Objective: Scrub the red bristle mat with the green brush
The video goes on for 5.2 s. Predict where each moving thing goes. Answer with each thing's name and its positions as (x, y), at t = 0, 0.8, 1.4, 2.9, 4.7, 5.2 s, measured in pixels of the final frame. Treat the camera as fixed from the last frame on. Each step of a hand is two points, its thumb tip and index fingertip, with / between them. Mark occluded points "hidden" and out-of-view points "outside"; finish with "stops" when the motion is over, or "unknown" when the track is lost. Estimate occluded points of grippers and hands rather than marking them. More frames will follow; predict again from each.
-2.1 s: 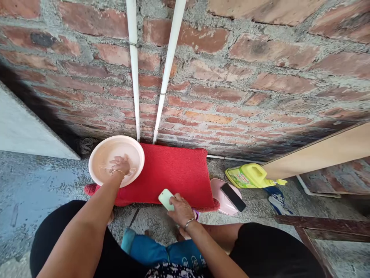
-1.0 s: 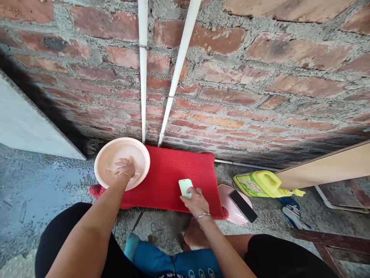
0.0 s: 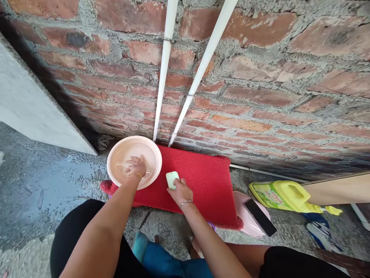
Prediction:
light green scrub brush: (173, 181) (211, 186) (168, 170) (176, 182) (207, 190) (174, 172)
right hand: (167, 188)/(172, 185) (200, 186)/(205, 186) (165, 177)/(169, 173) (174, 192)/(175, 185) (201, 201)/(208, 191) (169, 182)/(173, 173)

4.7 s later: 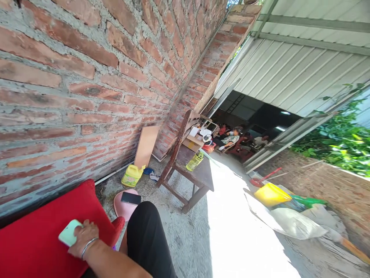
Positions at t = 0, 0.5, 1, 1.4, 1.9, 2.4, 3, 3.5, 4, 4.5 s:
light green scrub brush: (72, 233) outside (50, 225) outside (4, 247) (48, 217) (16, 233) outside (82, 192) (87, 194)
right hand: (68, 254)/(75, 232) outside (41, 242)/(48, 232) outside outside/(6, 251) (37, 232)/(45, 222) (10, 249)/(17, 237) outside (77, 200)/(82, 194) (79, 202)/(83, 198)

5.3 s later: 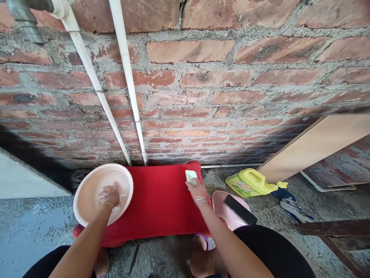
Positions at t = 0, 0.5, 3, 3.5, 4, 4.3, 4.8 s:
light green scrub brush: (191, 178) (152, 189) (149, 201) (158, 199) (166, 198) (130, 223) (192, 200)
right hand: (187, 183)/(190, 180) (153, 198)/(153, 191) (150, 212)/(150, 204) unknown

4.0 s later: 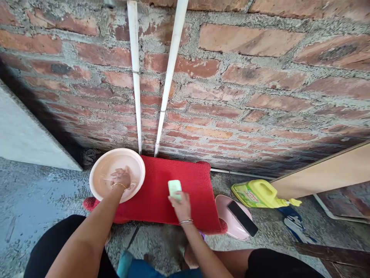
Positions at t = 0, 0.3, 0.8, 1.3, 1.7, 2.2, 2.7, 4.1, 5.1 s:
light green scrub brush: (175, 191) (138, 205) (200, 197) (196, 198) (151, 209) (198, 206) (196, 190) (169, 169) (196, 168)
right hand: (171, 197)/(174, 194) (139, 217)/(139, 210) (195, 201)/(199, 201) (189, 201)/(195, 202) (152, 220)/(152, 214) (193, 210)/(197, 211) (184, 188)/(188, 190) (164, 174)/(168, 172) (190, 169)/(193, 170)

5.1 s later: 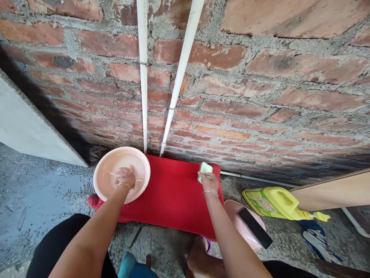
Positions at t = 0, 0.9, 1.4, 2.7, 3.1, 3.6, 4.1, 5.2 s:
light green scrub brush: (205, 171) (218, 175) (166, 170) (163, 178) (165, 178) (159, 181) (152, 186) (185, 196)
right hand: (198, 171)/(202, 173) (207, 175)/(211, 175) (162, 174)/(166, 172) (159, 182)/(163, 181) (162, 186)/(165, 182) unknown

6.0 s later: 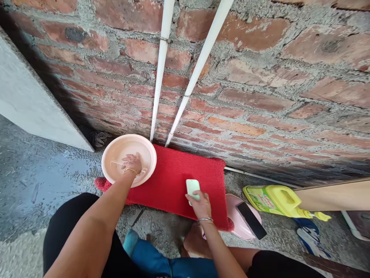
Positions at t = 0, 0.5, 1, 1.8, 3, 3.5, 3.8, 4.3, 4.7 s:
light green scrub brush: (193, 191) (214, 197) (152, 195) (212, 206) (179, 214) (163, 170) (162, 167) (162, 162) hidden
left hand: (138, 176)/(137, 153) (138, 176)/(137, 153) (138, 175)/(137, 153) (141, 174)/(139, 157) (178, 222)/(176, 195) (167, 177)/(157, 168) unknown
right hand: (187, 195)/(192, 195) (205, 196)/(209, 201) (152, 207)/(153, 202) (206, 204)/(209, 206) (184, 222)/(179, 212) (201, 199)/(202, 191) (199, 200)/(201, 194) (197, 200)/(201, 192) (198, 203)/(196, 197)

